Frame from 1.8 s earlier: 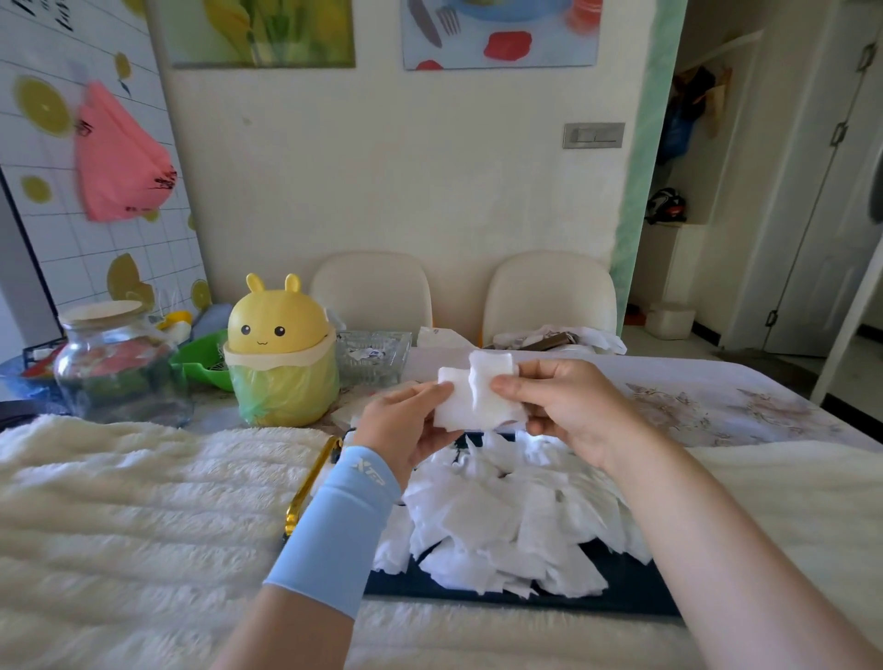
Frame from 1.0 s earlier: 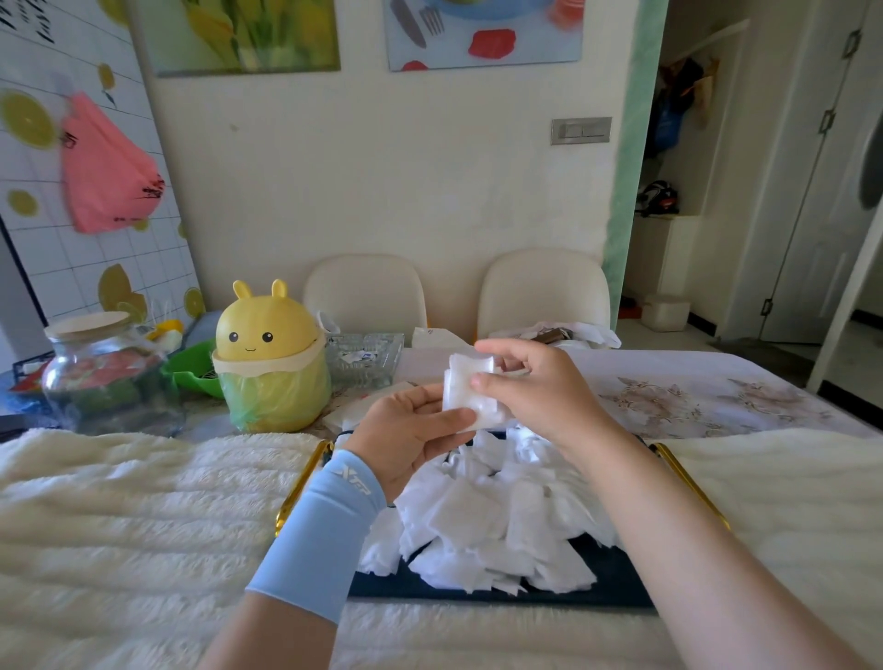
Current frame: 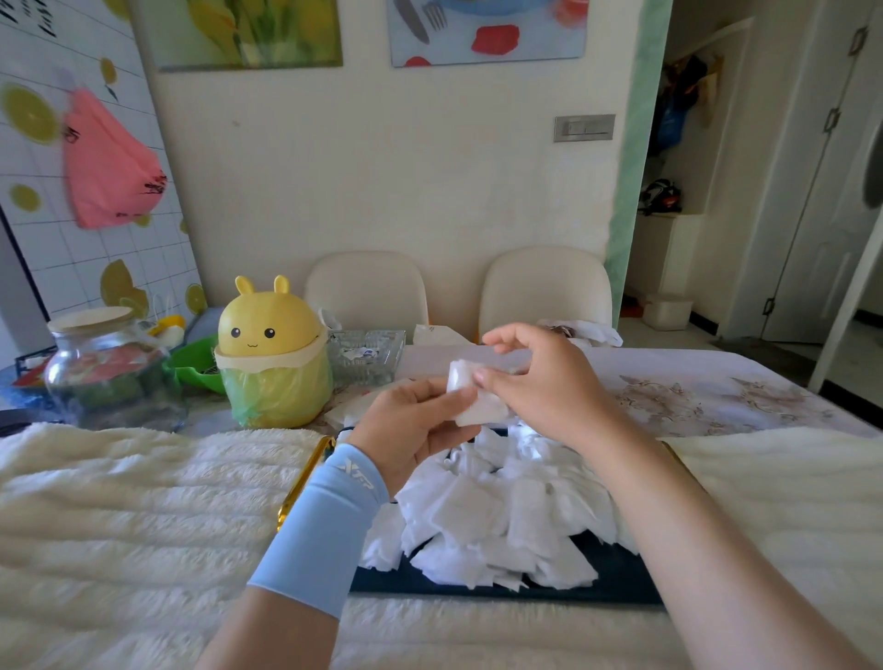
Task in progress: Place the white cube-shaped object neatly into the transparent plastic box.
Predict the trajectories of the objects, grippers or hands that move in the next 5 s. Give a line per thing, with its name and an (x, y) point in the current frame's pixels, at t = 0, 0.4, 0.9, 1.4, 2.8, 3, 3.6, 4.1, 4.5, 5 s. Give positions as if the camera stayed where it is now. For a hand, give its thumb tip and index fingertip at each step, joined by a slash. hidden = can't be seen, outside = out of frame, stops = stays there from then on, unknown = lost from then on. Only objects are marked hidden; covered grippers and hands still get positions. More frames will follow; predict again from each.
stack of white cotton pads: (476, 394) (460, 404) (448, 396) (444, 380) (466, 417) (401, 398) (456, 388) (458, 399) (487, 415) (464, 407)
left hand: (467, 387)/(480, 389) (449, 418)/(456, 400) (429, 397)/(435, 391) (452, 384)/(455, 390) (466, 432)/(466, 413) (394, 403)/(395, 394) (447, 400)/(452, 360) (438, 398)/(445, 381) (472, 411)/(489, 402) (457, 416)/(458, 393)
right hand: (475, 371)/(482, 344) (485, 421)/(494, 403) (497, 390)/(490, 394) (477, 369)/(481, 380) (491, 353)/(487, 357) (494, 413)/(494, 416) (474, 362)/(477, 338) (505, 358)/(501, 351) (483, 400)/(467, 358) (491, 381)/(518, 395)

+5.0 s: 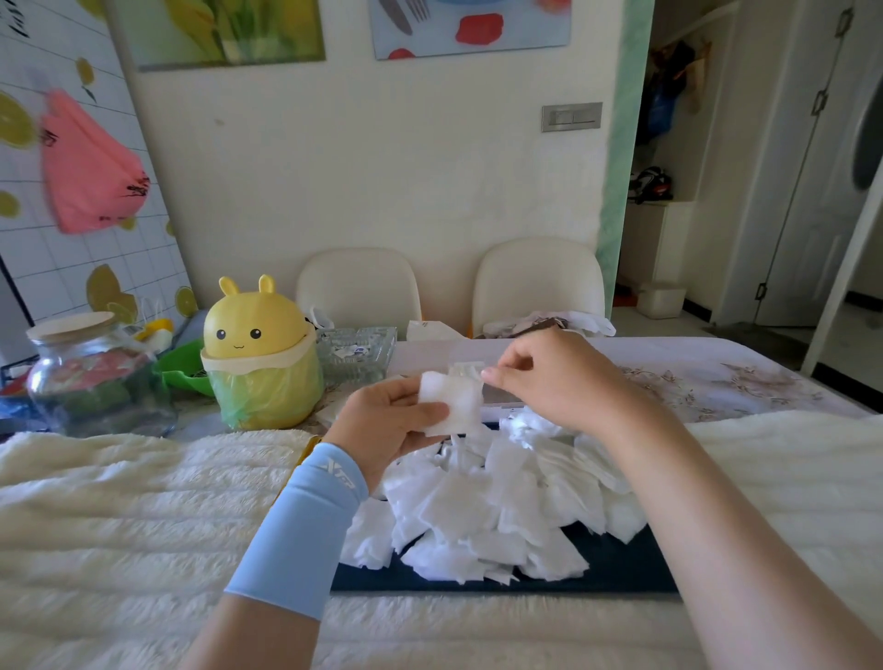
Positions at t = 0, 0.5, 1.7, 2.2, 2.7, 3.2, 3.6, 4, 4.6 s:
stack of white cotton pads: (451, 402) (440, 404) (405, 390) (434, 388) (449, 383) (392, 379) (408, 390) (450, 384) (471, 393)
white cotton pad: (454, 507) (454, 507) (455, 510) (449, 373) hidden hidden hidden hidden hidden
white cotton pad: hidden hidden hidden (423, 503) (423, 503) (417, 501) (448, 374) hidden hidden
left hand: (445, 412)/(446, 388) (430, 395)/(433, 395) (392, 388)/(396, 383) (423, 389)/(434, 381) (445, 373)/(455, 376) (395, 394)/(391, 374) (398, 380)/(403, 379) (432, 365)/(449, 372) (465, 401)/(457, 362)
right hand: (477, 375)/(506, 388) (484, 389)/(478, 382) (450, 508)/(425, 491) (446, 369)/(457, 370) (441, 378)/(464, 365) (425, 509)/(392, 472) (438, 380)/(445, 378) (436, 392)/(462, 379) (461, 385)/(462, 382)

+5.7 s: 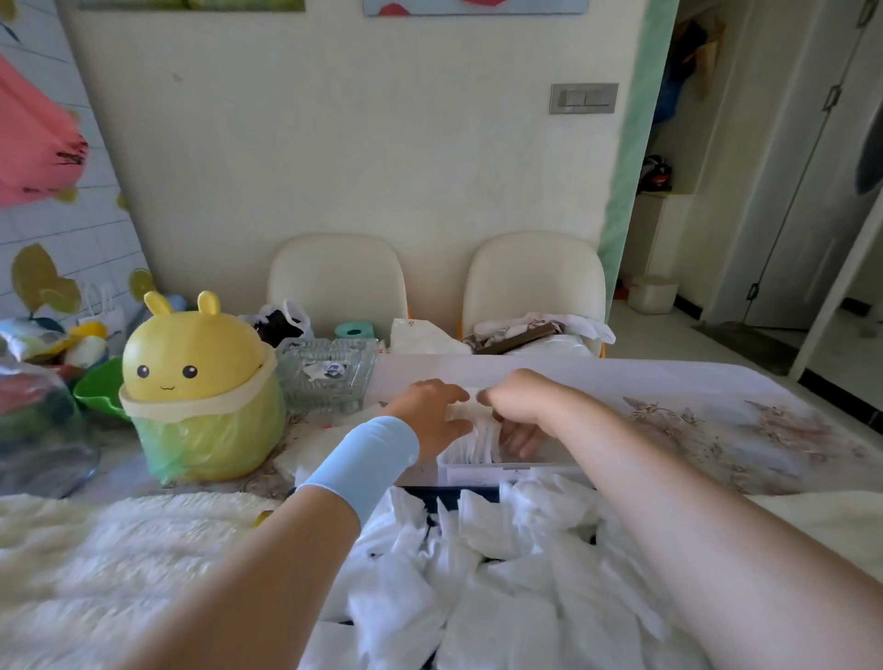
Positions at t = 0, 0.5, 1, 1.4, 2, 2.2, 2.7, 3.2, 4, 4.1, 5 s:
stack of white cotton pads: hidden hidden (474, 493) (478, 456) (463, 478) (462, 478) (473, 476) (472, 482) (418, 497) (419, 497) (410, 494)
white cotton pad: hidden hidden hidden hidden (533, 648) (533, 648) (533, 648) (533, 648) (534, 658) (527, 659) (436, 507)
left hand: (469, 419)/(467, 390) (490, 438)/(478, 393) (436, 441)/(461, 435) (478, 476)/(464, 445) (436, 472)/(450, 476) (431, 472)/(443, 478) (451, 475)/(477, 468) (449, 488)/(458, 480) (405, 495)/(406, 502) (404, 495)/(407, 501) (403, 488)/(419, 492)
right hand: (482, 399)/(496, 426) (495, 422)/(485, 431) (489, 532)/(464, 483) (468, 489)/(485, 476) (477, 476)/(479, 479) (482, 474)/(486, 476) (478, 459)/(478, 450) (478, 465)/(490, 425) (524, 653)/(494, 631) (505, 633)/(499, 628) (434, 552)/(426, 491)

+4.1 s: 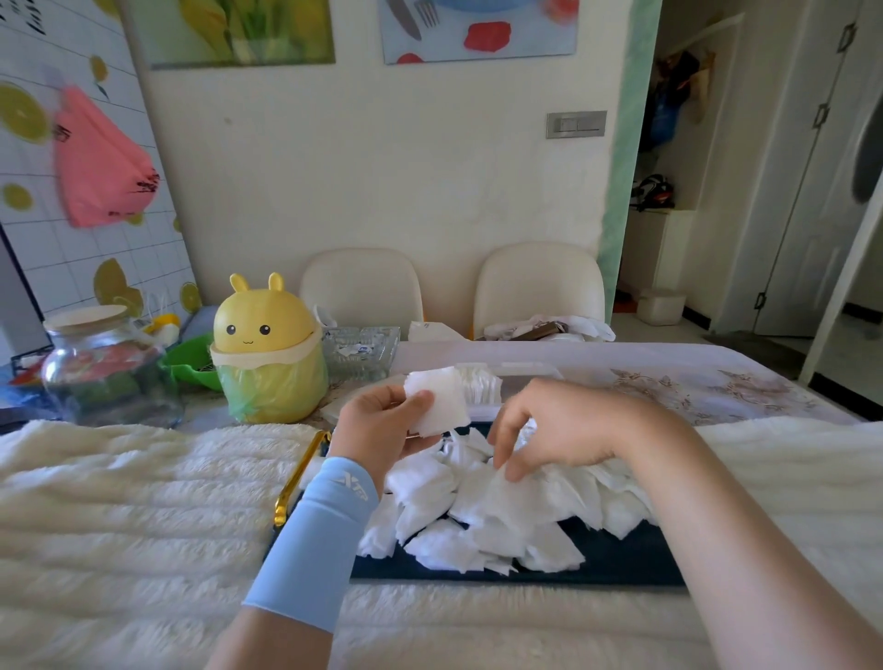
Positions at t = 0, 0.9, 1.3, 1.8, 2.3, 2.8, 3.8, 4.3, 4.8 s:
stack of white cotton pads: (437, 399) (431, 395) (419, 389) (458, 398) (414, 395) (416, 393) (448, 431) (446, 394) (453, 394)
white cotton pad: (513, 495) (449, 397) (472, 365) hidden hidden hidden hidden hidden hidden
white cotton pad: hidden (481, 493) (481, 493) (481, 493) (479, 494) (470, 413) (501, 378) hidden hidden
left hand: (427, 397)/(429, 402) (426, 389)/(438, 396) (405, 389)/(412, 394) (435, 378)/(455, 387) (409, 397)/(409, 397) (417, 399)/(417, 401) (444, 421)/(448, 424) (424, 394)/(437, 396) (435, 373)/(446, 395)
right hand: (497, 476)/(493, 469) (449, 422)/(442, 385) (478, 358)/(472, 366) (456, 389)/(470, 365) (509, 510)/(451, 489) (475, 391)/(468, 402) (511, 358)/(509, 371) (459, 372)/(462, 379) (465, 369)/(477, 386)

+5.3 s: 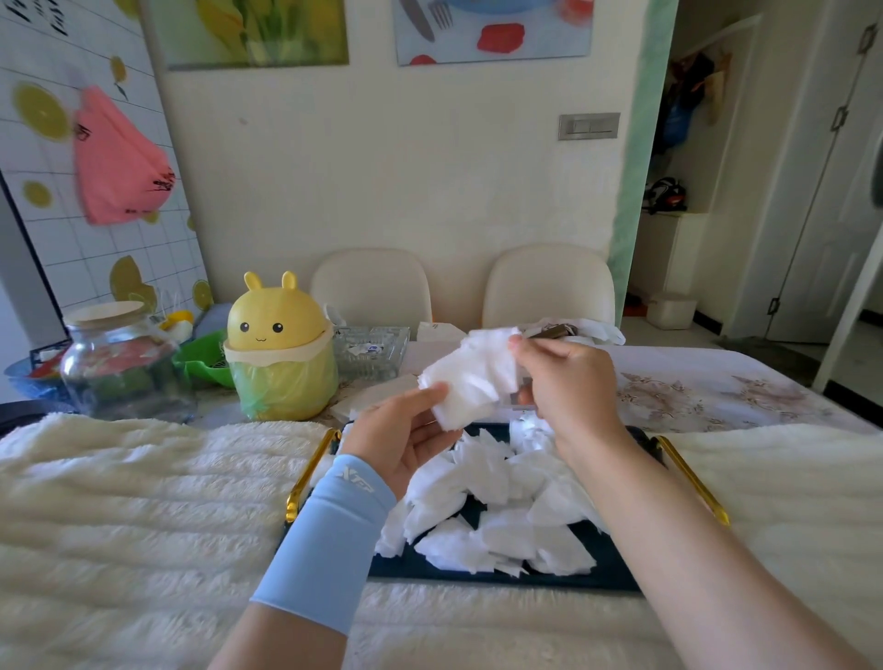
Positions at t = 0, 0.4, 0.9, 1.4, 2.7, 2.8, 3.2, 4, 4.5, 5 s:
stack of white cotton pads: (462, 387) (463, 395) (468, 391) (466, 391) (467, 382) (468, 381) (470, 392) (467, 392) (462, 395) (503, 376)
left hand: (447, 392)/(448, 393) (440, 398)/(453, 397) (441, 392)/(456, 395) (453, 387)/(467, 393) (466, 385)/(455, 369) (443, 383)/(449, 367) (465, 393)/(450, 385) (455, 374)/(464, 381) (464, 381)/(444, 380) (488, 377)/(485, 370)
right hand: (515, 336)/(515, 367) (474, 359)/(474, 363) (480, 351)/(479, 360) (476, 374)/(474, 381) (473, 358)/(470, 360) (472, 365)/(471, 361) (473, 385)/(464, 372) (485, 388)/(470, 378) (466, 381)/(455, 384) (497, 374)/(487, 372)

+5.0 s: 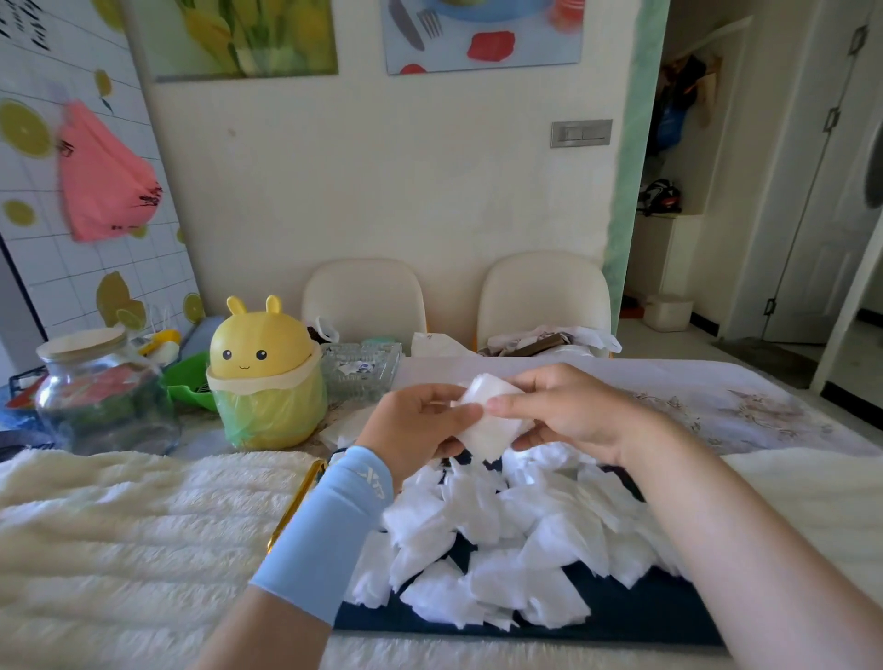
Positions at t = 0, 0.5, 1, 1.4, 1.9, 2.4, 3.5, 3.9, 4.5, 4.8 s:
stack of white cotton pads: (490, 416) (535, 377) (499, 396) (499, 394) (512, 395) (512, 395) hidden hidden hidden hidden
white cotton pad: hidden hidden hidden hidden (535, 454) (545, 454) (516, 435) (481, 451) (457, 421) (458, 416)
left hand: (477, 409)/(474, 401) (505, 382)/(510, 376) (486, 402)/(488, 374) (502, 412)/(491, 379) (510, 384)/(516, 363) (555, 469)/(550, 426) (473, 400)/(484, 403) (456, 435)/(459, 432) (433, 422)/(450, 414) (435, 421)/(448, 420)
right hand: (486, 406)/(476, 403) (531, 381)/(548, 381) (496, 386)/(511, 403) (510, 391)/(501, 406) (556, 361)/(529, 363) (551, 448)/(544, 445) (508, 406)/(499, 398) (487, 467)/(482, 428) (469, 409)/(470, 403) (480, 397)/(478, 388)

